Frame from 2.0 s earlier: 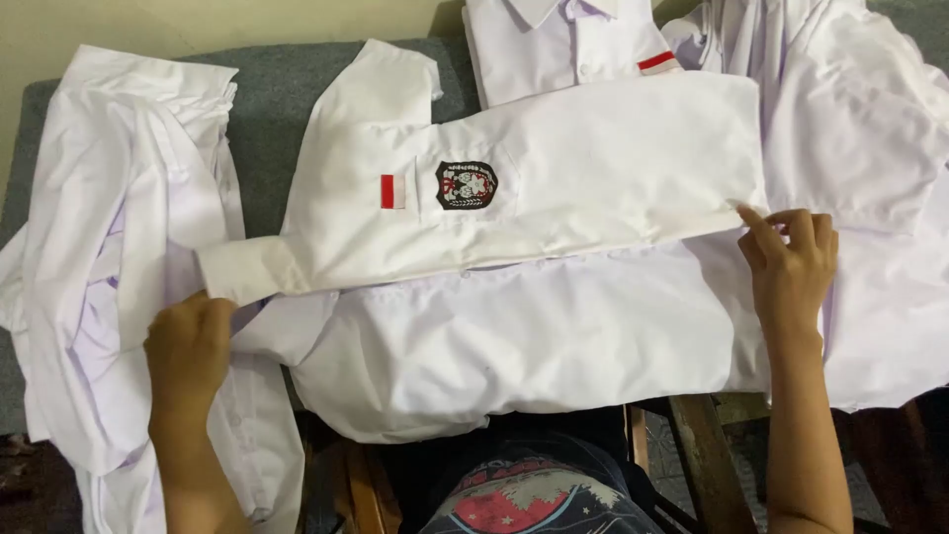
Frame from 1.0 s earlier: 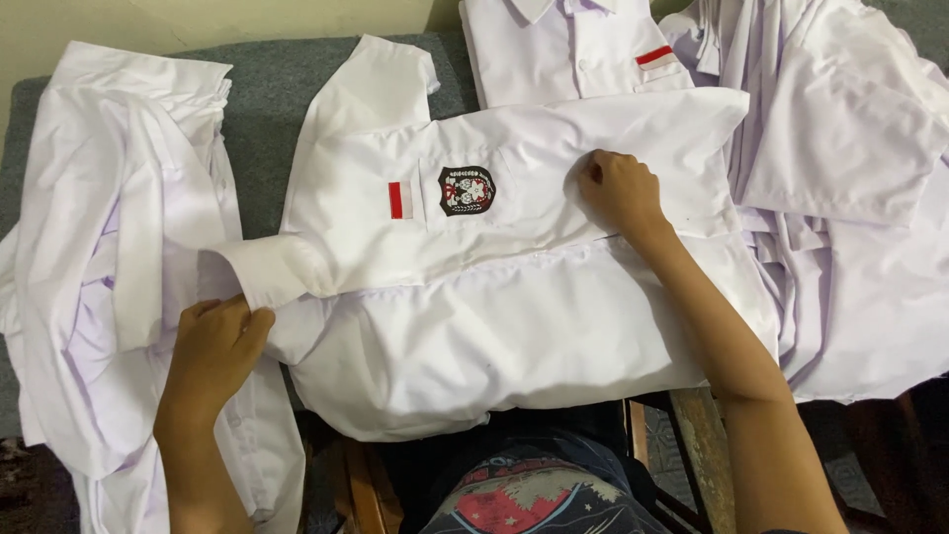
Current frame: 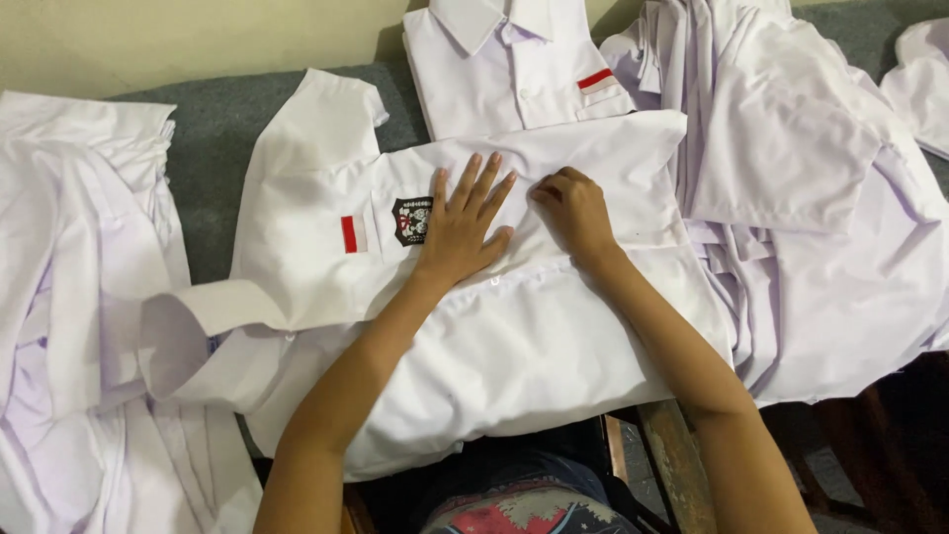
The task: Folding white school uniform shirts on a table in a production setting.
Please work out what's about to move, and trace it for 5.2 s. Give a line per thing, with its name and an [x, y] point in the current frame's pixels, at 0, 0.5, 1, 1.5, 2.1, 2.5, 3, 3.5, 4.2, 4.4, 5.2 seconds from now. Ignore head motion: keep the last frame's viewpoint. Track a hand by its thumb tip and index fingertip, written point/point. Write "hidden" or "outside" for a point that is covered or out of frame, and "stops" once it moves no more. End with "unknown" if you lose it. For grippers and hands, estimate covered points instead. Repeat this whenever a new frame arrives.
left hand: [508, 227]/[517, 174] [504, 227]/[515, 178] [504, 227]/[516, 176] [504, 227]/[515, 177] [500, 227]/[516, 182] [499, 230]/[514, 183] [499, 228]/[513, 182] [500, 225]/[511, 181] [483, 267]/[482, 261] [485, 264]/[482, 260] [494, 284]/[488, 284]
right hand: [530, 194]/[536, 194] [618, 174]/[617, 167] [696, 158]/[706, 136] [609, 146]/[600, 151] [585, 189]/[571, 176] [573, 157]/[583, 175] [584, 150]/[584, 171] [677, 167]/[690, 117] [505, 281]/[511, 266] [505, 276]/[509, 269] [519, 173]/[526, 168]

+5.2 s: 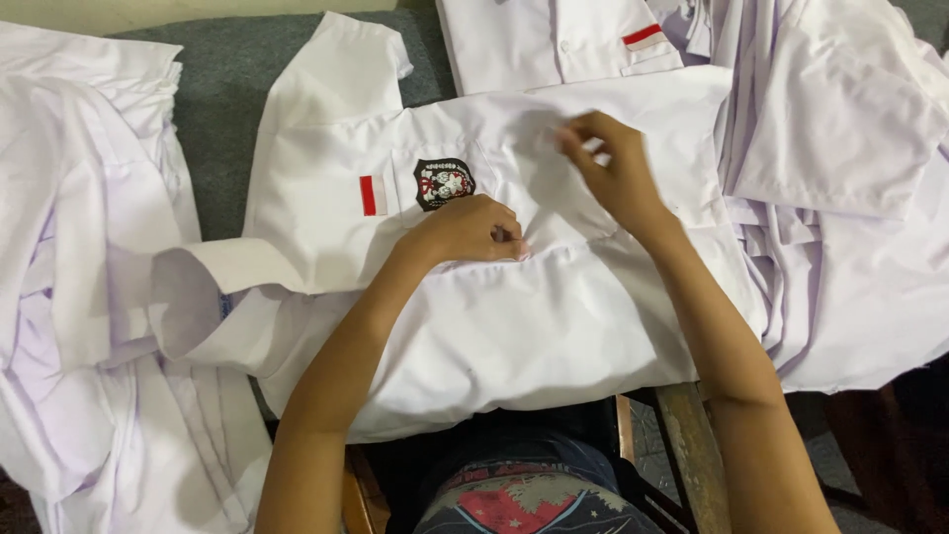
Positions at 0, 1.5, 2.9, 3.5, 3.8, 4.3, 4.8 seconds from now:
left hand: [521, 257]/[513, 257] [272, 320]/[265, 308] [291, 308]/[294, 317] [292, 292]/[290, 291] stops
right hand: [556, 137]/[564, 133] [309, 274]/[321, 273] [319, 280]/[325, 293] [324, 289]/[331, 280] [335, 280]/[316, 276] [331, 279]/[314, 272] [334, 288]/[328, 279]

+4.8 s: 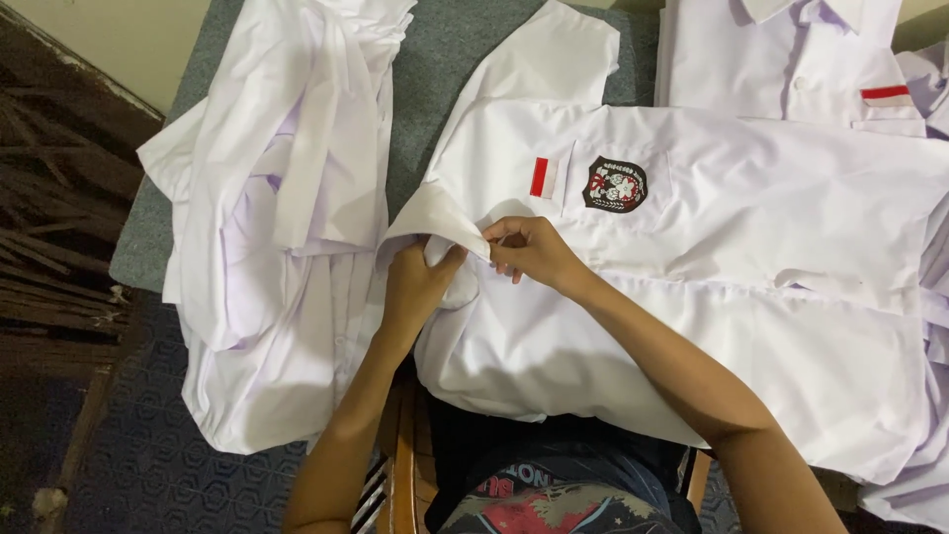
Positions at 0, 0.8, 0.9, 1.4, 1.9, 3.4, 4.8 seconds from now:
left hand: [468, 240]/[454, 246] [471, 233]/[458, 261] [473, 241]/[458, 267] [469, 260]/[455, 250] [468, 260]/[453, 243] [459, 242]/[454, 234] [470, 261]/[452, 289]
right hand: [488, 253]/[482, 243] [482, 256]/[483, 243] [483, 256]/[483, 246] [484, 254]/[479, 240] [484, 252]/[481, 242] [480, 242]/[489, 261] [476, 253]/[478, 257]

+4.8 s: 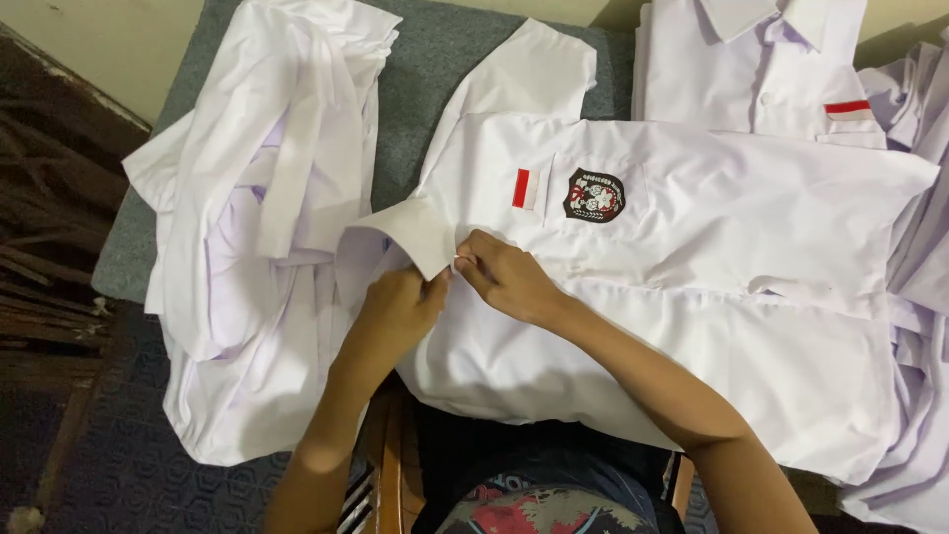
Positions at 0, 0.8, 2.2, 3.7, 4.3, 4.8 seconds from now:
left hand: [454, 269]/[437, 297] [448, 250]/[437, 270] [367, 262]/[380, 263] [346, 278]/[354, 254] [346, 342]/[369, 271] [404, 246]/[374, 232]
right hand: [461, 262]/[463, 265] [468, 254]/[460, 257] [457, 263]/[456, 242] [467, 255]/[462, 245] [482, 235]/[474, 228] [443, 295]/[425, 252]

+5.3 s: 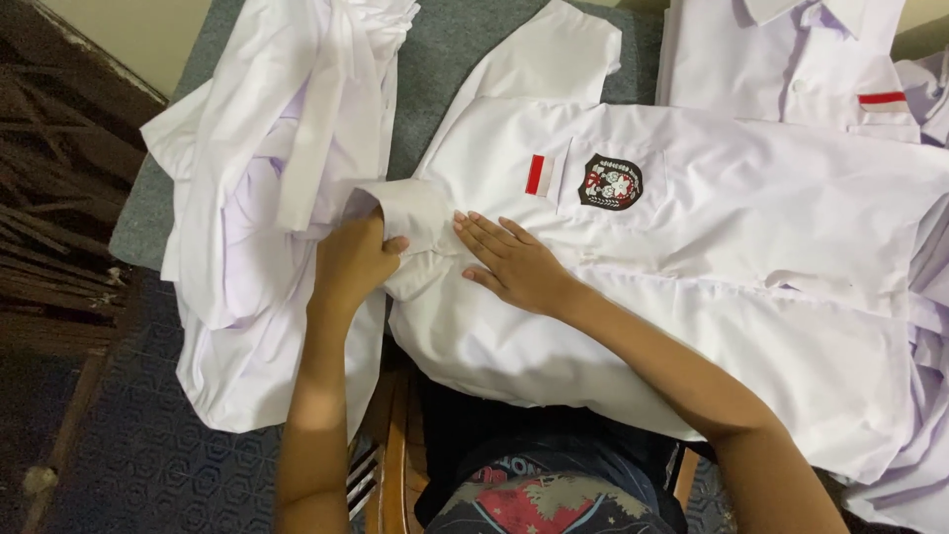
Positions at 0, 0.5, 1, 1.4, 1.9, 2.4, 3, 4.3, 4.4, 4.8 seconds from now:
left hand: [403, 237]/[384, 229] [404, 243]/[386, 233] [400, 242]/[385, 229] [400, 241]/[386, 231] [403, 240]/[387, 239] [402, 240]/[389, 233] [400, 248]/[382, 239] [402, 245]/[373, 251] stops
right hand: [466, 274]/[455, 230] [445, 253]/[438, 242] [441, 254]/[440, 242] [444, 251]/[446, 245] [443, 263]/[444, 249] [444, 251]/[441, 243] [575, 271]/[555, 238] [841, 323]/[840, 281] [857, 322]/[868, 300] [924, 302]/[895, 277]

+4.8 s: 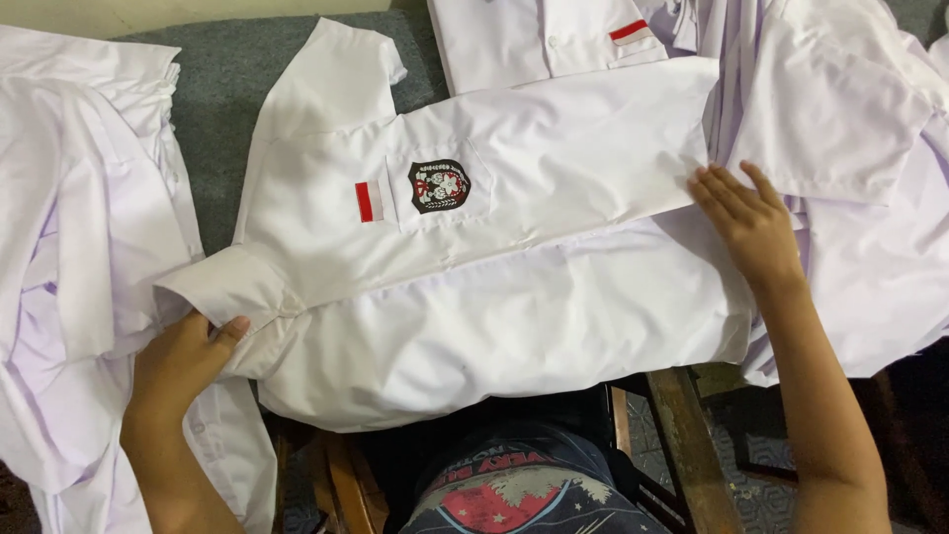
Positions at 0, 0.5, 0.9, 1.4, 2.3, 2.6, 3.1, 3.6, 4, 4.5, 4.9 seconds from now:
white uniform shirt with crest and flag patch: [489, 251] [489, 252] [482, 252] [476, 247] stops
left hand: [241, 319]/[214, 338] [227, 324]/[151, 298] [369, 300]/[367, 282] [359, 270]/[359, 271] [364, 267]/[369, 277] [360, 266]/[367, 276] [362, 273]/[365, 275] [359, 273]/[365, 275] [359, 273]/[364, 272] [360, 275]/[365, 272] [368, 283]/[369, 274]
right hand: [720, 195]/[688, 182] [710, 228]/[672, 193] [426, 298]/[415, 297] [380, 274]/[389, 276] [377, 289]/[386, 280] [370, 295]/[373, 282] [367, 290]/[370, 284] [369, 287]/[371, 283] [369, 290]/[371, 286] [371, 286]/[374, 284] [370, 282]/[376, 278]

